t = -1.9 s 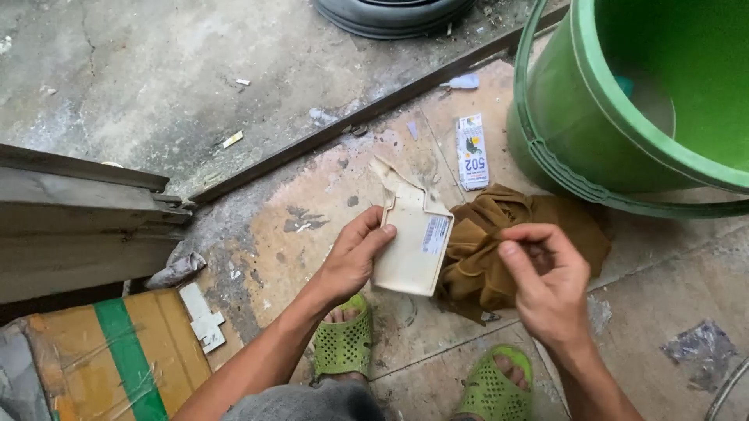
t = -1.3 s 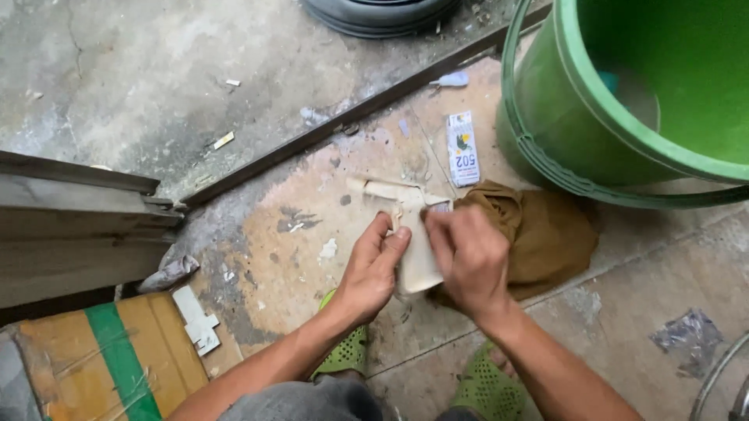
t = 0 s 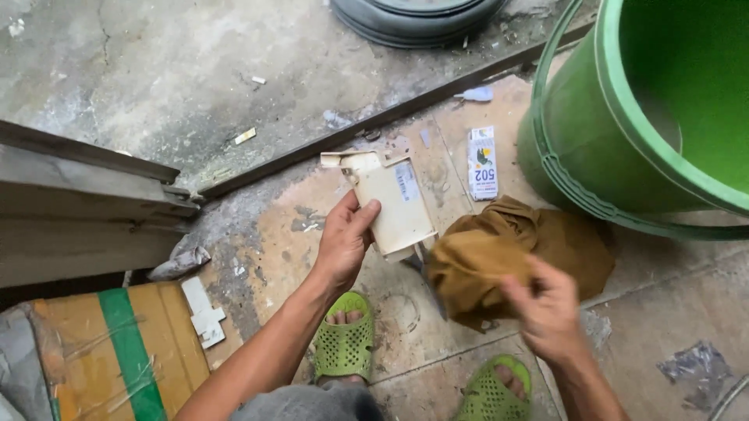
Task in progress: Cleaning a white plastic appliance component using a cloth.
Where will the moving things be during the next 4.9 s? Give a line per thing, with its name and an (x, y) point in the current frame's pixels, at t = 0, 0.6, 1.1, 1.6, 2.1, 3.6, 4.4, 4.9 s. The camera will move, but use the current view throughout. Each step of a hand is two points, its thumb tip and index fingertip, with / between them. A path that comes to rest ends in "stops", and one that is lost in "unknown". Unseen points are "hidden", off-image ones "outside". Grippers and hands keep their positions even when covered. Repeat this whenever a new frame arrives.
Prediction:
white plastic appliance housing: (392, 206) (425, 210) (434, 206) (439, 208) (410, 214) (429, 212) (415, 230) (430, 249)
brown cloth: (515, 257) (533, 256) (538, 265) (526, 266) (509, 264) (536, 259) stops
left hand: (374, 206)/(383, 189) (408, 220)/(425, 231) (416, 223)/(424, 240) (410, 214)/(431, 211) (389, 209)/(409, 221) (402, 214)/(415, 204) (397, 218)/(404, 217) (420, 251)/(418, 231)
right hand: (501, 278)/(490, 268) (395, 346)/(424, 282) (384, 341)/(426, 274) (380, 348)/(425, 282) (375, 373)/(404, 308) (399, 318)/(432, 269) (409, 355)/(426, 288) (488, 297)/(525, 236)

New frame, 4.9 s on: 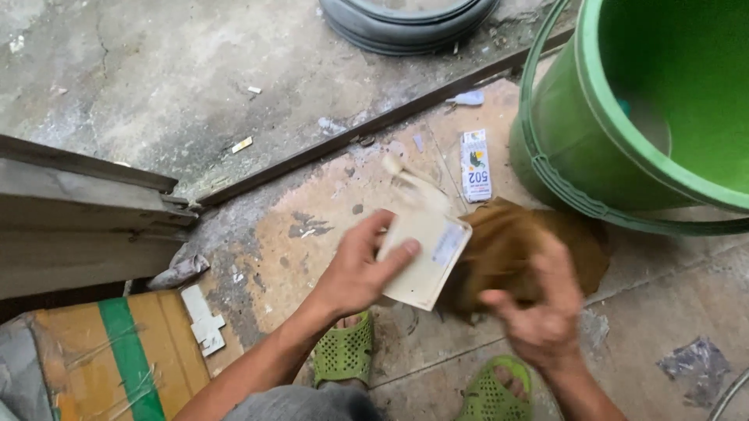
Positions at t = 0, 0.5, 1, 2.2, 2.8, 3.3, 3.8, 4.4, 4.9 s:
white plastic appliance housing: (424, 248) (433, 252) (430, 242) (421, 281) (431, 289) (416, 284) (426, 279) (433, 284) (431, 273)
brown cloth: (521, 251) (539, 247) (539, 251) (531, 250) (522, 252) (494, 254) (514, 243) (527, 248) (520, 244)
left hand: (413, 250)/(411, 231) (416, 285)/(426, 268) (449, 277)/(426, 275) (424, 258)/(407, 257) (437, 315)/(433, 243) (431, 308)/(425, 239) (443, 310)/(431, 235) (451, 308)/(444, 236) (446, 295)/(435, 224)
right hand: (482, 293)/(516, 232) (462, 271)/(485, 220) (440, 264)/(459, 222) (464, 277)/(460, 252) (461, 282)/(461, 275) (522, 259)/(545, 268) (460, 274)/(458, 255) (449, 260)/(465, 255) (448, 264)/(444, 246)

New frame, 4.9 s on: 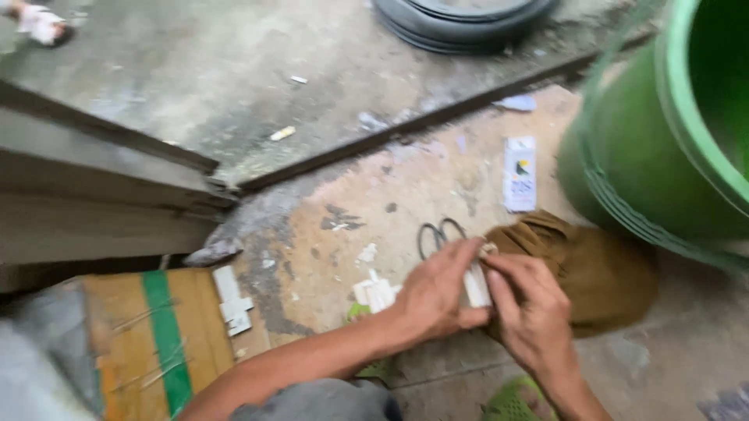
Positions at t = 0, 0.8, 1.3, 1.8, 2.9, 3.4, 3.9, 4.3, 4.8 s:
white plastic appliance housing: (470, 287) (369, 303) (418, 304) (464, 304) (480, 297) (461, 321) (459, 368) (461, 375) (463, 375)
brown cloth: (573, 267) hidden hidden (558, 261) (599, 278) (597, 274) (584, 267) stops
left hand: (484, 311)/(479, 237) (479, 273)/(480, 261) unknown

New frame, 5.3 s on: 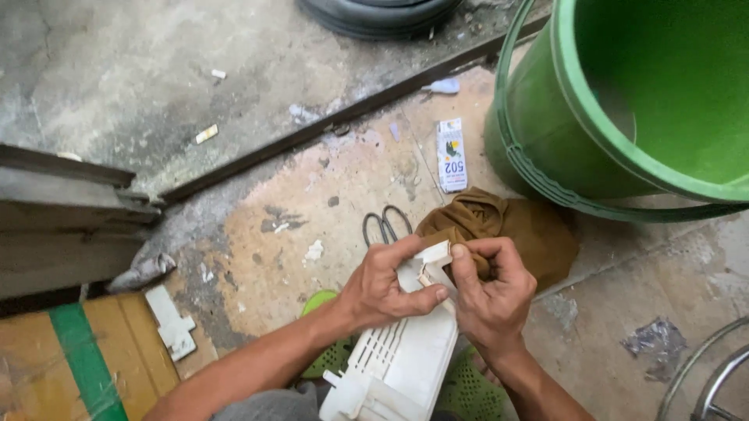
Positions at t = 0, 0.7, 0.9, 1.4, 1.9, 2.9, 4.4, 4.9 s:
white plastic appliance housing: (404, 345) (397, 348) (394, 343) (385, 337) (382, 334) (339, 282) (402, 223) (407, 227)
brown cloth: (509, 230) (516, 243) (520, 235) (513, 236) (481, 237) (495, 227) (495, 244) (489, 241)
left hand: (450, 292)/(431, 272) (449, 286)/(434, 265) (446, 290)/(433, 272) (445, 283)/(429, 265) (430, 284)/(433, 264) (395, 237)/(427, 266) (404, 263)/(411, 259) (398, 267)/(407, 252)
right hand: (454, 249)/(458, 250) (446, 256)/(442, 245) (437, 268)/(441, 258) (438, 260)/(440, 251) (516, 211)/(504, 214) (454, 278)/(455, 247) (420, 277)/(430, 264) (411, 292)/(412, 275)

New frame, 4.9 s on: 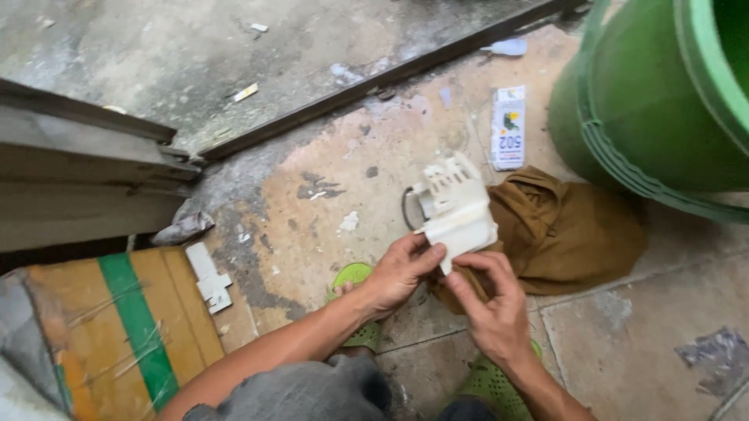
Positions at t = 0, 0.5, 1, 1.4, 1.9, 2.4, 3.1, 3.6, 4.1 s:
white plastic appliance housing: (453, 210) (460, 202) (460, 187) (448, 189) (451, 190) (444, 188) (447, 181) (467, 180) (459, 194)
brown cloth: (550, 234) (545, 232) (547, 235) (541, 234) (548, 231) (539, 234) (530, 233) (550, 232) (548, 232)
left hand: (441, 253)/(449, 237) (450, 259)/(459, 236) (428, 254)/(444, 227) (435, 247)/(441, 216) (439, 241)/(443, 220) (429, 239)/(431, 219) (427, 224)/(429, 212) (433, 233)/(436, 218) (440, 237)/(435, 229)
right hand: (453, 281)/(455, 263) (472, 264)/(479, 259) (445, 275)/(448, 248) (438, 267)/(442, 230) (452, 255)/(448, 241) (421, 283)/(435, 234) (416, 287)/(427, 287) (449, 258)/(448, 239) (434, 257)/(447, 249)

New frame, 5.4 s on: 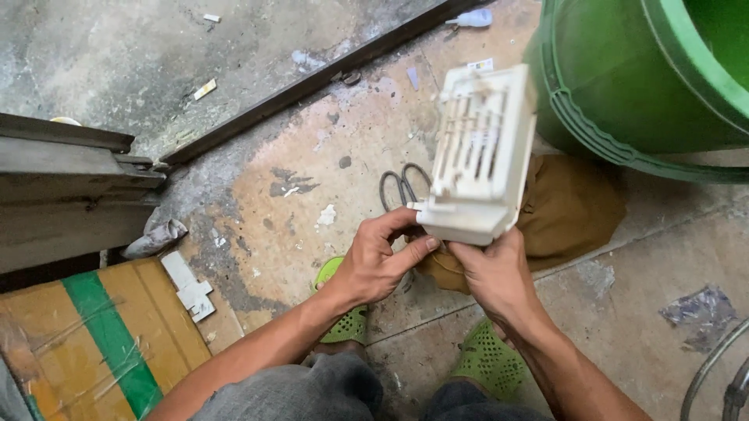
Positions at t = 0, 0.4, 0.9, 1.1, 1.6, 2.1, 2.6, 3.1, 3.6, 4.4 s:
white plastic appliance housing: (480, 154) (431, 142) (427, 135) (427, 140) (435, 150) (478, 159) (438, 135) (455, 147) (451, 133) (439, 113)
brown cloth: (550, 213) (522, 199) (522, 205) (523, 204) (526, 203) (543, 217) (521, 203) (538, 199) (539, 201) (529, 193)
left hand: (437, 238)/(440, 219) (420, 216)/(418, 200) (423, 218)/(419, 199) (421, 218)/(417, 203) (423, 221)/(420, 207) (436, 218)/(432, 205) (418, 205)/(416, 192) (433, 216)/(432, 204) (431, 210)/(431, 200) (409, 199)/(406, 186)
right hand: (443, 247)/(455, 207) (464, 226)/(481, 223) (421, 253)/(434, 217) (436, 237)/(429, 217) (421, 257)/(429, 223) (419, 272)/(421, 257) (448, 233)/(452, 212) (427, 246)/(438, 216) (431, 242)/(442, 218) (486, 227)/(486, 212)

